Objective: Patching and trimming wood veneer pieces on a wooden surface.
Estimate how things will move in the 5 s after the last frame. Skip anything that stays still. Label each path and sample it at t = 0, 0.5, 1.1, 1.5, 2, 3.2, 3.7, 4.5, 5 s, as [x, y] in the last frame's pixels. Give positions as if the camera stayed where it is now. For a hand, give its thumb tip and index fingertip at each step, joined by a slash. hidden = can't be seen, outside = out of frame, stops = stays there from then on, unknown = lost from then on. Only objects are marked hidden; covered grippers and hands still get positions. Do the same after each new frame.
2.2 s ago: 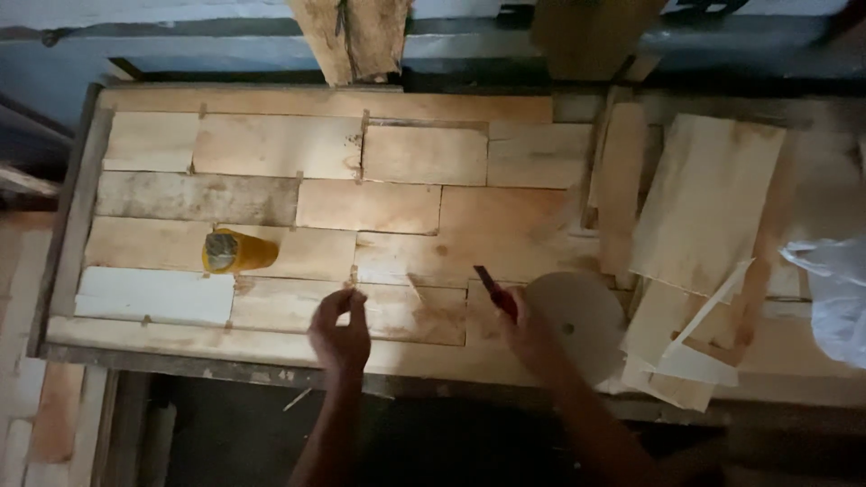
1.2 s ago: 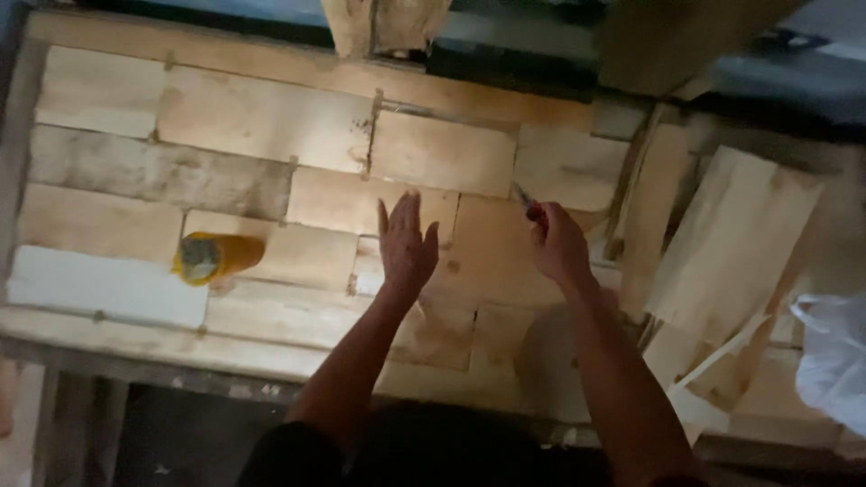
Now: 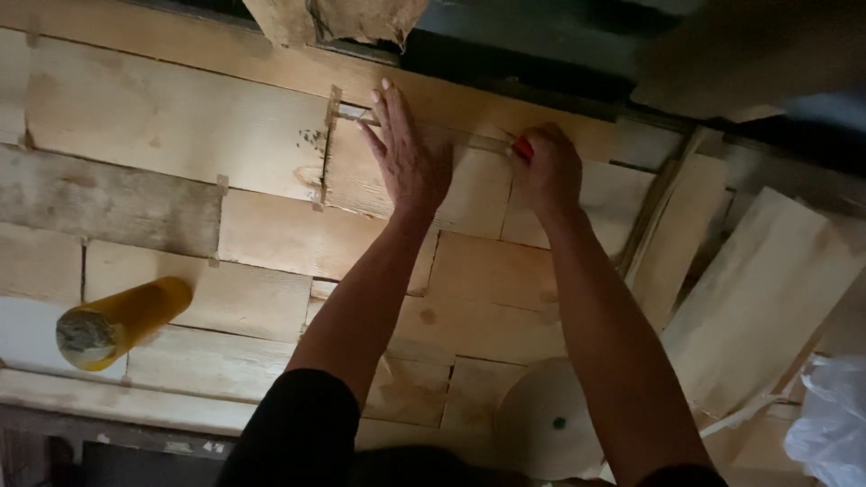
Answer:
red utility knife: [521, 147] [509, 155] [508, 156] [492, 162] [507, 158] [481, 171] [505, 290] [485, 322] [485, 322]
left hand: [453, 145]/[389, 90] [456, 144]/[389, 89] [460, 141]/[386, 91] [457, 144]/[389, 94] [459, 143]/[395, 94] [455, 147]/[392, 97] [453, 149]/[407, 97] [448, 148]/[450, 106] [436, 153]/[462, 118]
right hand: [509, 152]/[523, 144] [514, 166]/[514, 145] [521, 161]/[513, 152] [515, 186]/[512, 165] [529, 160]/[509, 145] [504, 194]/[506, 180] [506, 298]/[510, 297] [499, 319]/[505, 290] [577, 209]/[582, 182]

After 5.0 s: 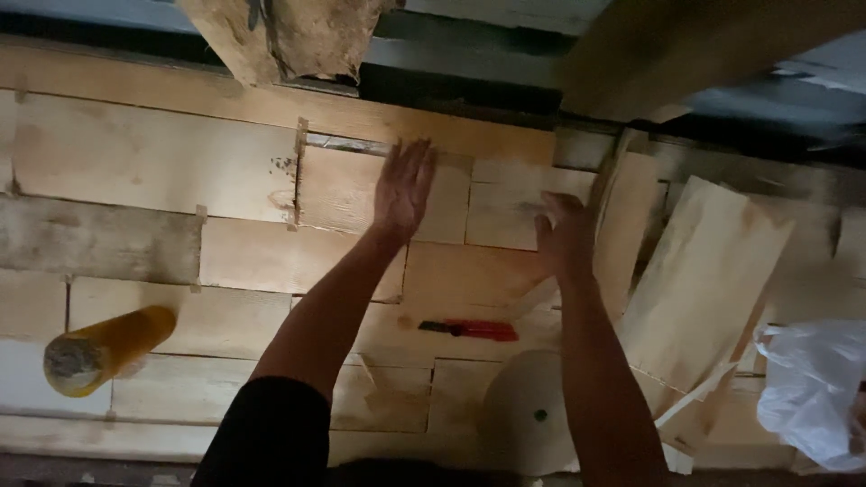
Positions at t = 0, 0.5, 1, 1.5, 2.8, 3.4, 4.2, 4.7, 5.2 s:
small piece of brown paper tape: hidden [478, 195] [485, 212] [489, 241] [466, 167] [464, 168] hidden hidden hidden
left hand: [411, 174]/[431, 142] [482, 209]/[476, 197] [488, 230]/[481, 217] [487, 229]/[485, 204] [462, 179]/[460, 182] [458, 177]/[451, 188] [456, 167]/[446, 187] [453, 172]/[447, 184] [461, 167]/[427, 177]
right hand: [542, 216]/[544, 192] [504, 186]/[492, 175] [489, 207]/[492, 204] [494, 229]/[499, 228] [475, 144]/[475, 147] [465, 148]/[468, 149] [463, 151]/[466, 118] [468, 132]/[480, 131] [455, 161]/[473, 124]

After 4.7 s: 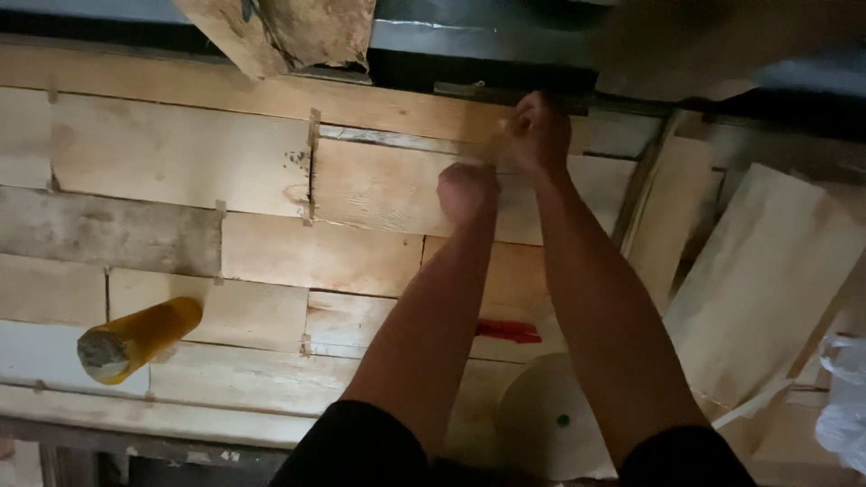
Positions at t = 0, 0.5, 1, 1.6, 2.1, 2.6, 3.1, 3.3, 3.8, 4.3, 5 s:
red utility knife: [506, 330] [506, 330] [506, 330] [506, 330] [506, 330] [506, 330] [506, 330] [506, 330] [497, 343] [545, 183] [532, 178]
left hand: [486, 164]/[479, 177] [495, 159]/[458, 170] [493, 162]/[463, 171] [497, 158]/[469, 172] [495, 165]/[464, 172] [491, 155]/[466, 179] [489, 174]/[470, 170] [491, 174]/[474, 175] [500, 180]/[480, 176] [505, 175]/[483, 171] [500, 163]/[481, 170]
right hand: [503, 118]/[518, 117] [488, 153]/[508, 111] [489, 156]/[506, 126] [489, 161]/[510, 110] [490, 167]/[507, 115] [489, 143]/[511, 119] [521, 169]/[520, 123] [523, 270]/[530, 267] [507, 327]/[510, 332] [574, 194]/[561, 170] [557, 194]/[537, 172]

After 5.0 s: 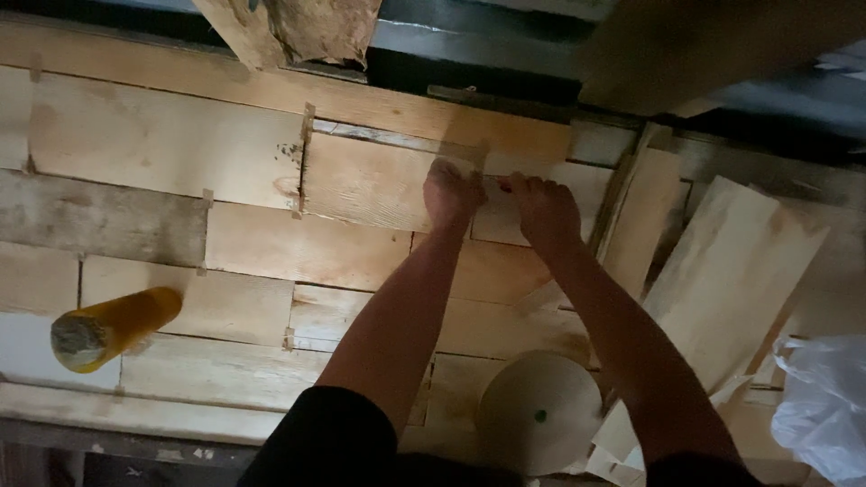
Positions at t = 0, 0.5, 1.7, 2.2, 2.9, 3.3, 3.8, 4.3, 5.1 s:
red utility knife: [506, 184] [519, 189] [537, 170] [498, 155] [446, 308] [410, 415] [425, 412] [438, 394] [443, 427]
left hand: [476, 171]/[458, 177] [475, 178]/[458, 175] [413, 253]/[392, 223] [408, 248]/[394, 223] [406, 250]/[399, 226] [415, 255]/[405, 224] [410, 266]/[408, 221] [404, 250]/[409, 204] [338, 345]/[395, 347]
right hand: [529, 199]/[511, 179] [538, 205]/[520, 186] [519, 170]/[525, 165] [517, 119]/[503, 137] [480, 263]/[478, 276] [398, 419]/[415, 408] [424, 422]/[435, 407] [435, 412]/[451, 396] [435, 379]/[431, 357]

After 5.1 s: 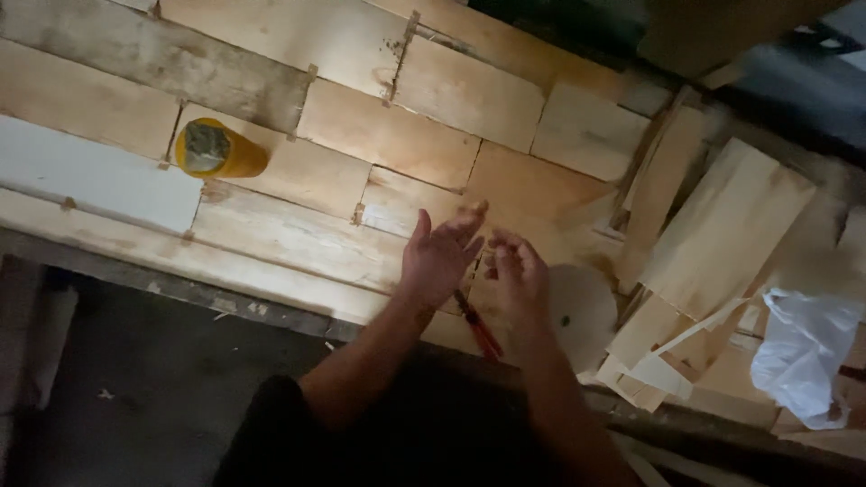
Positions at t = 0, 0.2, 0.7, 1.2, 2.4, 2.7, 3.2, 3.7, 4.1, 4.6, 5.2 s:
small piece of brown paper tape: [476, 211] [472, 236] [447, 303] [447, 316] [481, 328] [464, 301] [236, 152] [227, 133] [224, 124] [184, 128] [172, 131]
left hand: [421, 208]/[473, 213] [405, 229]/[455, 238] [374, 297]/[435, 274] [390, 326]/[433, 289] [378, 316]/[368, 306] [322, 297]/[318, 296] [201, 188]/[148, 159] [208, 142]/[191, 124] [193, 136]/[184, 125] [181, 145]/[169, 138] [172, 139]/[171, 139]
right hand: [502, 247]/[496, 234] [502, 253]/[504, 236] [487, 288]/[473, 280] [470, 310]/[465, 305] [474, 330]/[481, 322] [462, 307]/[467, 300] [237, 163]/[239, 143] [227, 128]/[233, 129] [234, 112]/[236, 111] [203, 119]/[201, 116] [191, 128]/[178, 121]

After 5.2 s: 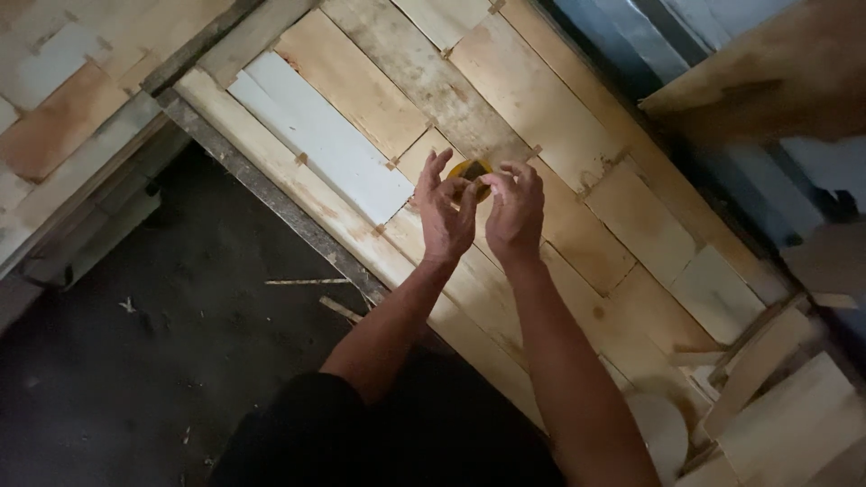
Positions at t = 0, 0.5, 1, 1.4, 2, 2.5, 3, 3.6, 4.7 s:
small piece of brown paper tape: [478, 181] [475, 186] [467, 187] [466, 187] [481, 232] [544, 340] [564, 369] [560, 370] [544, 268]
left hand: [474, 187]/[471, 185] [474, 187]/[469, 187] [468, 190]/[466, 195] [464, 192]/[462, 196] [475, 237]/[474, 237] [530, 337]/[528, 338] [554, 367]/[552, 366] [549, 365]/[547, 363] [524, 289]/[536, 249]
right hand: [496, 187]/[487, 177] [494, 190]/[494, 170] [476, 178]/[493, 163] [478, 175]/[483, 170] [524, 221]/[523, 212] [562, 343]/[572, 328] [580, 376]/[601, 354] [577, 371]/[596, 357] [557, 267]/[570, 252]

